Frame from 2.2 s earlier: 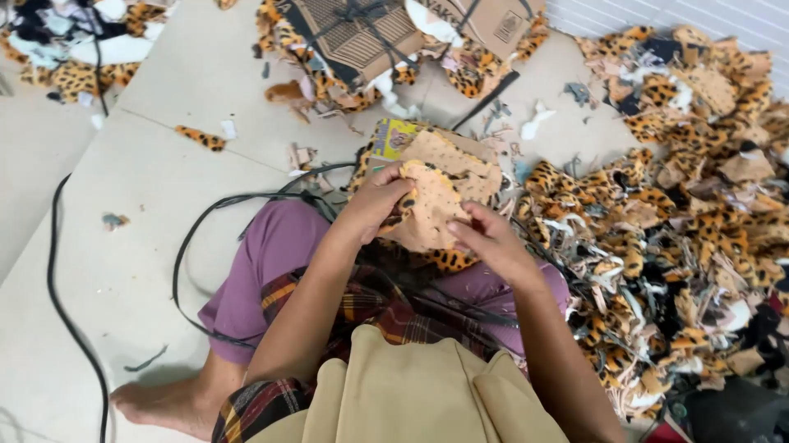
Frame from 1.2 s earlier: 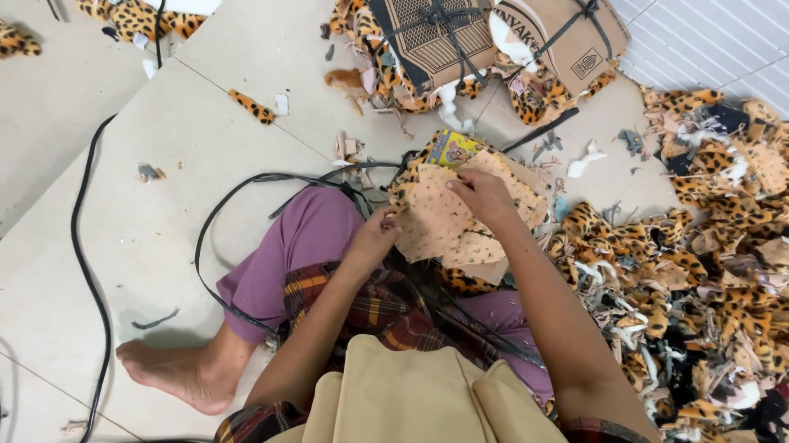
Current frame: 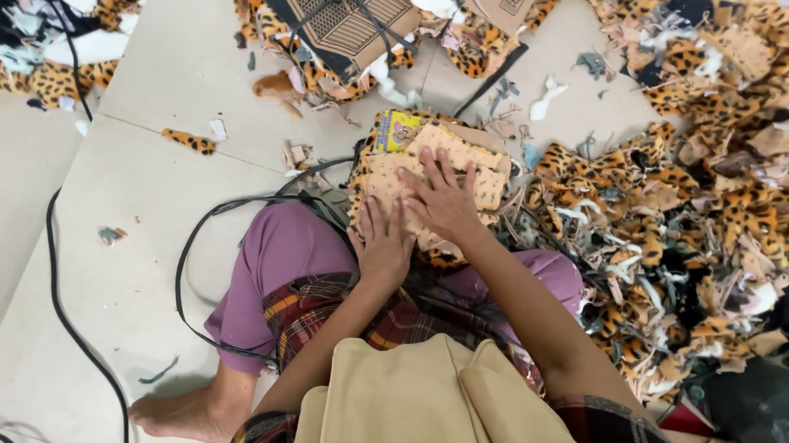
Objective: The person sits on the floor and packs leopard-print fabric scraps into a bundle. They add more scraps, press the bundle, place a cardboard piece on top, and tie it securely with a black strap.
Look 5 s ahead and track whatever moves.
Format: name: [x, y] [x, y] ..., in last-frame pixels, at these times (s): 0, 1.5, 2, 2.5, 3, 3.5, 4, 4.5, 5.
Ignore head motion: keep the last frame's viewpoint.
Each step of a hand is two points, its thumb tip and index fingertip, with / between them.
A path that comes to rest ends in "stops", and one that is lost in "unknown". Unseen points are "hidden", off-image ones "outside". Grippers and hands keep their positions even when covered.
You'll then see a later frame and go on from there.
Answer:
long wide leopard-print scrap: hidden [579, 171] [655, 185] [528, 255] [464, 206] [457, 147] [444, 146] [440, 148] [454, 144]
left hand: [411, 232]/[394, 200] [589, 187]/[567, 171] [642, 197]/[644, 176] [527, 250]/[531, 242] [441, 245]/[442, 221] [413, 136]/[409, 111] [396, 125]/[376, 99] [437, 151]/[426, 128] [444, 150]/[432, 126]
right hand: [404, 201]/[400, 171] [585, 194]/[582, 183] [704, 204]/[695, 186] [576, 192]/[559, 170] [495, 155]/[501, 137] [501, 148]/[513, 134] [494, 152]/[501, 141] [441, 164]/[450, 143] [447, 163]/[453, 141]

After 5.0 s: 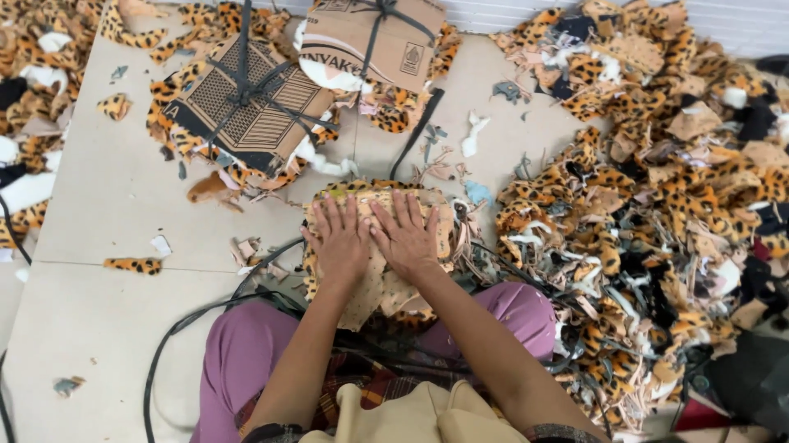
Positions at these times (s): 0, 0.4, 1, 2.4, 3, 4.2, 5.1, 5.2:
oblong leopard-print scrap: hidden hidden hidden [559, 273] [533, 269] [445, 248] [448, 201] [448, 201]
left hand: [365, 218]/[349, 197] [404, 210]/[389, 189] [553, 220]/[536, 202] [557, 306]/[548, 273] [517, 315]/[513, 289] [449, 296]/[434, 272] [412, 278]/[409, 258] [408, 269]/[405, 246]
right hand: [372, 229]/[374, 204] [408, 217]/[400, 191] [553, 214]/[563, 197] [604, 267]/[597, 256] [566, 281]/[572, 272] [448, 220]/[447, 220] [427, 272]/[432, 268] [429, 256]/[421, 254]

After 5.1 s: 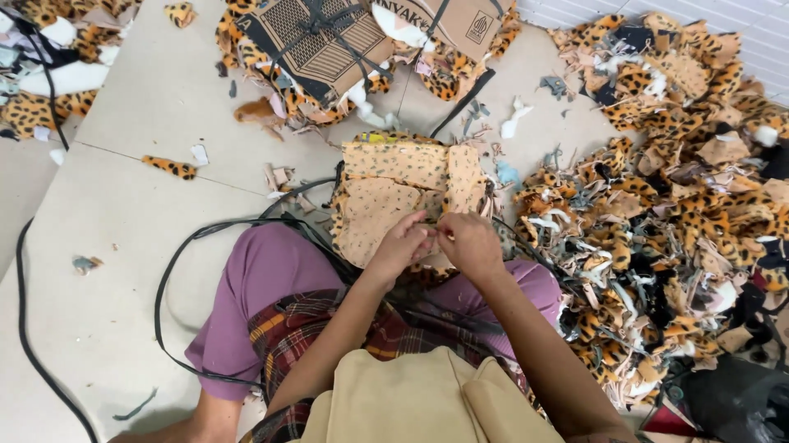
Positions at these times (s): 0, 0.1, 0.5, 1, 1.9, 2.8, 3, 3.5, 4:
small leopard-print scrap: hidden hidden hidden hidden hidden [566, 244] [537, 249] [486, 240] [477, 241]
left hand: [426, 231]/[424, 215] [425, 221]/[424, 201] [444, 196]/[426, 175] [441, 194]/[424, 172] [608, 264]/[589, 244] [568, 252]/[560, 238] [537, 261]/[529, 242] [492, 255]/[485, 234] [489, 254]/[473, 232]
right hand: [439, 233]/[444, 230] [446, 216]/[438, 212] [422, 188]/[425, 160] [423, 187]/[426, 162] [615, 252]/[624, 254] [584, 260]/[568, 263] [539, 258]/[549, 245] [498, 239]/[501, 228] [484, 237]/[486, 227]

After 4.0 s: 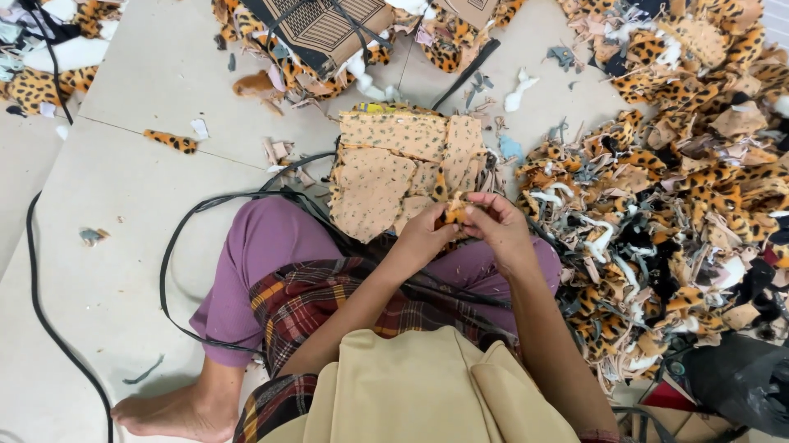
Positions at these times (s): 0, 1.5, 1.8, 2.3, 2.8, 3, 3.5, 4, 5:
small leopard-print scrap: [457, 213] [458, 230] [451, 232] [446, 231] [417, 196] [419, 191] hidden hidden [450, 188]
left hand: [465, 225]/[453, 204] [451, 230]/[452, 208] [438, 230]/[447, 215] [439, 223]/[445, 222] [404, 227]/[403, 210] [401, 224]/[398, 202] [410, 228]/[408, 186] [420, 226]/[414, 180] [582, 220]/[593, 196]
right hand: [465, 210]/[469, 200] [471, 241]/[463, 223] [458, 230]/[460, 222] [448, 213]/[447, 201] [416, 164]/[423, 159] [436, 158]/[443, 132] [411, 188]/[411, 159] [415, 185]/[408, 160] [637, 183]/[657, 157]

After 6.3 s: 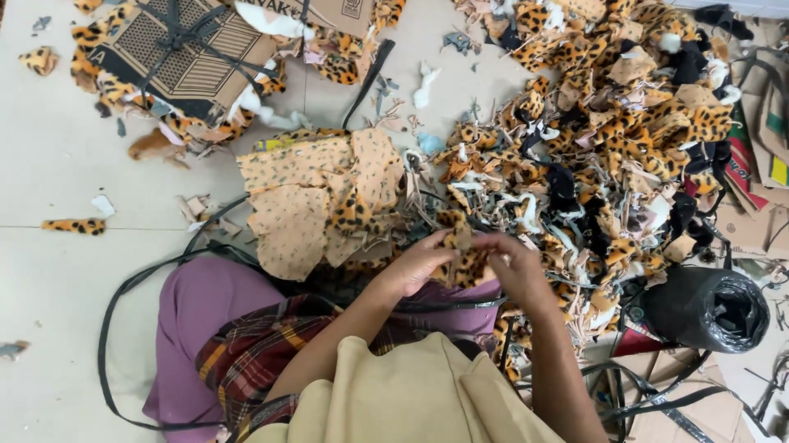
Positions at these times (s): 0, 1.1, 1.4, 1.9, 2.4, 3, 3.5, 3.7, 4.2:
small leopard-print scrap: [351, 218] [351, 218] [351, 218] [351, 218] [351, 218] [351, 218] [301, 215] [283, 211] [284, 223]
narrow leopard-print strip: [460, 244] [368, 272] [345, 254] [359, 275] [356, 264] [334, 236] [335, 241] [386, 201] [386, 201]
left hand: [463, 253]/[460, 231] [370, 284]/[368, 262] [326, 269]/[332, 257] [355, 280]/[351, 249] [340, 282]/[348, 275] [338, 282]/[339, 254] [306, 252]/[299, 225] [296, 247]/[292, 223] [271, 251]/[272, 231]
right hand: [491, 259]/[471, 245] [369, 266]/[381, 271] [369, 250]/[375, 246] [361, 273]/[362, 267] [371, 244]/[372, 235] [345, 187]/[335, 178] [315, 212]/[318, 174] [317, 209]/[320, 177] [297, 196]/[301, 200]

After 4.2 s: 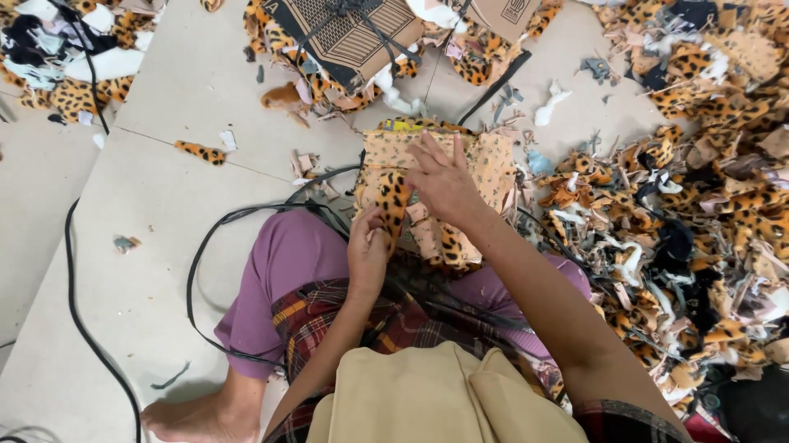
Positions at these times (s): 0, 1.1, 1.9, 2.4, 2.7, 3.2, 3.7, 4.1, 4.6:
small leopard-print scrap: [392, 203] [432, 200] [429, 204] [440, 205] [447, 205] [459, 206] [459, 206] hidden hidden
curved leopard-print scrap: [584, 335] [584, 335] [584, 335] [589, 334] [593, 333] [518, 258] [470, 234] [434, 205] [442, 172]
left hand: [377, 228]/[382, 208] [433, 224]/[419, 195] [428, 231]/[411, 200] [467, 243]/[474, 203] [503, 248]/[507, 215] [487, 254]/[484, 223] [437, 250]/[439, 251] [420, 218]/[402, 190] [418, 225]/[408, 193]
right hand: [415, 181]/[418, 186] [436, 210]/[440, 182] [442, 219]/[445, 190] [590, 308]/[596, 274] [604, 322]/[605, 316] [554, 235]/[546, 225] [482, 204]/[483, 200] [433, 184]/[435, 154] [416, 198]/[418, 169]

